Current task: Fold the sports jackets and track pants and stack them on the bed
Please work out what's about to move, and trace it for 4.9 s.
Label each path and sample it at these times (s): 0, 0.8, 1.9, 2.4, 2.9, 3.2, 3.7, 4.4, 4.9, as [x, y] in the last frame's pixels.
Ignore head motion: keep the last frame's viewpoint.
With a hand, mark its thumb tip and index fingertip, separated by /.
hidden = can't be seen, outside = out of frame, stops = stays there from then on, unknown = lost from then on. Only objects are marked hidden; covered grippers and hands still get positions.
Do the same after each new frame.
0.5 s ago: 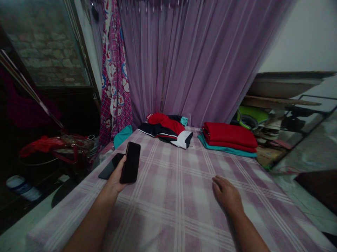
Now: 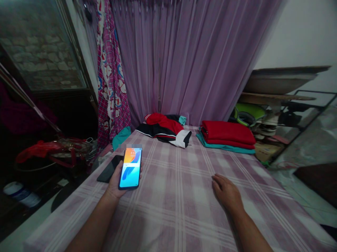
smartphone with brown case: [131, 167] [120, 162] [116, 164] [112, 169] stops
red, navy and white sports jacket: [164, 130] [164, 130] [162, 127] [178, 151] [188, 157] [194, 170] [192, 171] [190, 176] [190, 180]
left hand: [126, 161]/[138, 160] [126, 165]/[119, 157] [122, 168]/[116, 161] [145, 170]/[145, 159] [153, 158]/[154, 160] [148, 161]/[146, 166] [175, 172]/[176, 164] [166, 168]/[162, 158] [168, 155]/[173, 147]
right hand: [214, 181]/[211, 177] [214, 181]/[212, 177] [184, 146]/[183, 146] [246, 185]/[242, 180] [238, 187]/[231, 186] [240, 204]/[233, 207] [227, 168]/[225, 165] [234, 170]/[232, 167] [235, 203]/[226, 201]

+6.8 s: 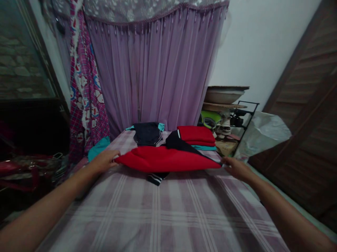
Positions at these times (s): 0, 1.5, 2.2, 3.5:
red, navy and white sports jacket: [166, 160] [161, 188] [159, 193] [158, 178]
left hand: [120, 163]/[120, 157] [133, 172]/[128, 169] [114, 181]/[116, 179] [123, 146]/[122, 146]
right hand: [227, 168]/[220, 165] [193, 172]/[195, 166] [199, 197]/[196, 195] [189, 131]/[190, 130]

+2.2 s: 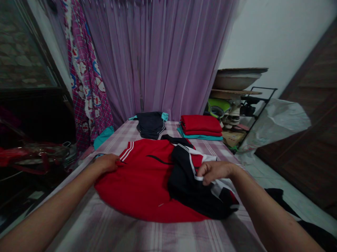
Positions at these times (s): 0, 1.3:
red, navy and white sports jacket: [161, 178] [160, 165]
left hand: [117, 167]/[119, 165] [125, 134]/[125, 134]
right hand: [201, 184]/[199, 182] [194, 118]/[195, 118]

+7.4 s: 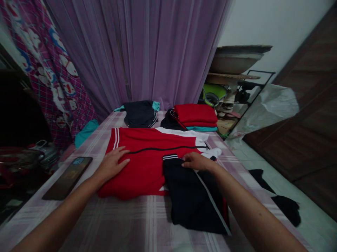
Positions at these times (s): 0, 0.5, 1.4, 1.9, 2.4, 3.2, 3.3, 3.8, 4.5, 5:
red, navy and white sports jacket: [155, 160] [154, 164] [152, 174] [154, 172] [153, 169] [149, 170] [150, 168] [150, 170] [151, 166] [150, 164]
left hand: [128, 160]/[129, 152] [132, 187]/[136, 171] [99, 199]/[106, 192] [90, 197]/[97, 195] [106, 175]/[99, 176] [101, 176]/[97, 181] [100, 172]/[99, 173] [107, 168]/[103, 169] [109, 160]/[107, 152] [110, 155]/[111, 151]

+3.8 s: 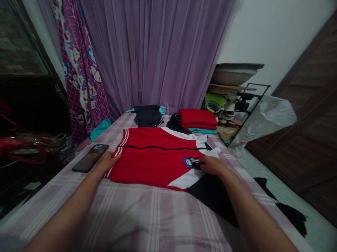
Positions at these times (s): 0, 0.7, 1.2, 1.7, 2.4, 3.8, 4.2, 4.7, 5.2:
left hand: [121, 154]/[116, 155] [122, 148]/[120, 143] [123, 145]/[123, 143] [128, 136]/[127, 133] [144, 150]/[144, 143] [152, 180]/[154, 167] [125, 186]/[128, 177] [114, 176]/[121, 173] [108, 182]/[114, 181]
right hand: [203, 169]/[198, 167] [189, 136]/[191, 135] [181, 134]/[180, 134] [165, 126]/[166, 127] [159, 149]/[159, 142] [171, 177]/[169, 165] [169, 191]/[171, 189] [173, 185]/[174, 188] [168, 196]/[167, 198]

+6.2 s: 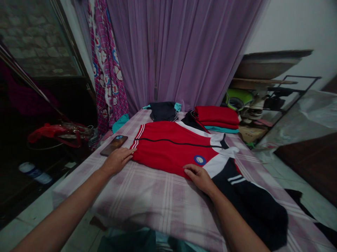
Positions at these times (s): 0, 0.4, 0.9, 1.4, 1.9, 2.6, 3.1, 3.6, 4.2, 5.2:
left hand: [131, 156]/[135, 152] [121, 165]/[127, 167] [153, 152]/[153, 147] [155, 156]/[156, 148] [160, 161]/[158, 149] [137, 143]/[137, 140] [136, 141]/[136, 138] [143, 140]/[137, 140] [138, 138]/[134, 133] [152, 140]/[147, 133]
right hand: [184, 170]/[181, 169] [179, 184]/[178, 189] [183, 158]/[184, 150] [187, 153]/[189, 146] [194, 150]/[196, 144] [219, 143]/[224, 145] [218, 142]/[224, 142] [211, 141]/[212, 137] [206, 144]/[207, 143] [187, 141]/[188, 137]

